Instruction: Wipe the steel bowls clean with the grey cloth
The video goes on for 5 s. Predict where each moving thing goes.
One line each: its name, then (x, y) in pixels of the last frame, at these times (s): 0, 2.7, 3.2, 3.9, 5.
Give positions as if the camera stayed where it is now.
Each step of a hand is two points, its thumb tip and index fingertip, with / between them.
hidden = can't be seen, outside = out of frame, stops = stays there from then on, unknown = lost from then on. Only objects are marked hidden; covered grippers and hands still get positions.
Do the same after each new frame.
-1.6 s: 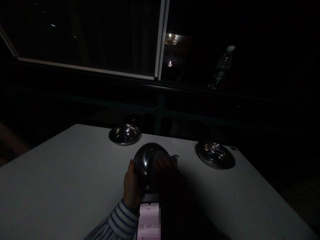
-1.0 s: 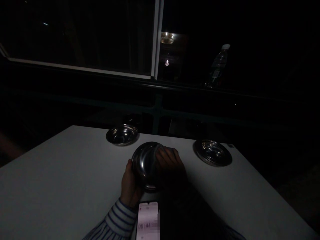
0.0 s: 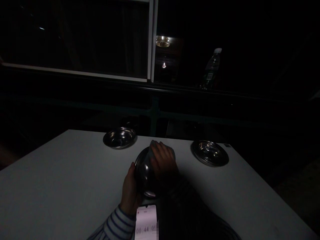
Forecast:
steel bowl: (151, 171) (147, 165) (156, 169) (154, 171) (151, 180)
grey cloth: (159, 155) (167, 160) (154, 166) (152, 169) (151, 166)
left hand: (138, 164)/(144, 161) (133, 162)/(137, 155) (141, 163)/(147, 158) (141, 164)/(146, 162) (139, 162)/(144, 160)
right hand: (149, 163)/(148, 149) (154, 173)/(157, 158) (142, 178)/(138, 166) (146, 182)/(136, 174) (141, 173)/(136, 165)

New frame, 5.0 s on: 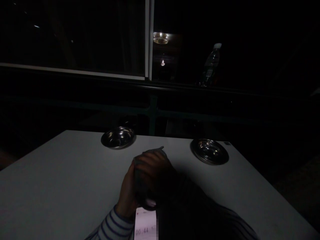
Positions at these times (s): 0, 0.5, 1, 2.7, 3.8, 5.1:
steel bowl: (150, 180) (145, 169) (148, 167) (155, 157) (160, 166) (160, 166)
grey cloth: (149, 167) (150, 167) (151, 167) (204, 171) (191, 181) (196, 182)
left hand: (137, 162)/(143, 160) (129, 158)/(134, 156) (133, 161)/(138, 159) (153, 149)/(152, 164) (183, 178)/(186, 166) unknown

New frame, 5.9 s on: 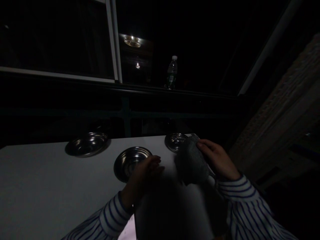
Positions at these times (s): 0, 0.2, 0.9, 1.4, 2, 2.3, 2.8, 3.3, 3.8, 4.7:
grey cloth: (191, 161) (185, 161) (168, 173) (165, 180) (164, 168) (165, 162) (164, 162) (167, 161) (150, 168) (150, 171)
left hand: (160, 170)/(159, 160) (175, 187)/(176, 174) (165, 164)/(163, 163) (162, 158)/(164, 162) (146, 152)/(143, 145) (144, 155)/(144, 155) (144, 160)/(143, 158) (155, 167)/(155, 172) (148, 153)/(153, 154) (146, 170)/(147, 161)
right hand: (196, 144)/(193, 145) (190, 143)/(187, 144) (182, 154)/(181, 149) (177, 164)/(173, 165) (193, 159)/(190, 153) (193, 159)/(190, 156) (189, 144)/(187, 146) (174, 140)/(171, 141) (158, 188)/(151, 180) (156, 160)/(156, 162)

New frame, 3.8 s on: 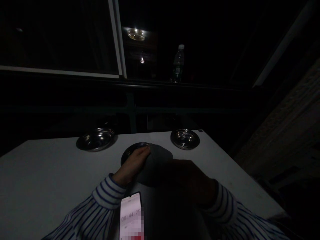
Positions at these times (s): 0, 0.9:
left hand: (154, 149)/(160, 150) (152, 166)/(153, 156)
right hand: (165, 185)/(158, 176) (162, 155)/(162, 157)

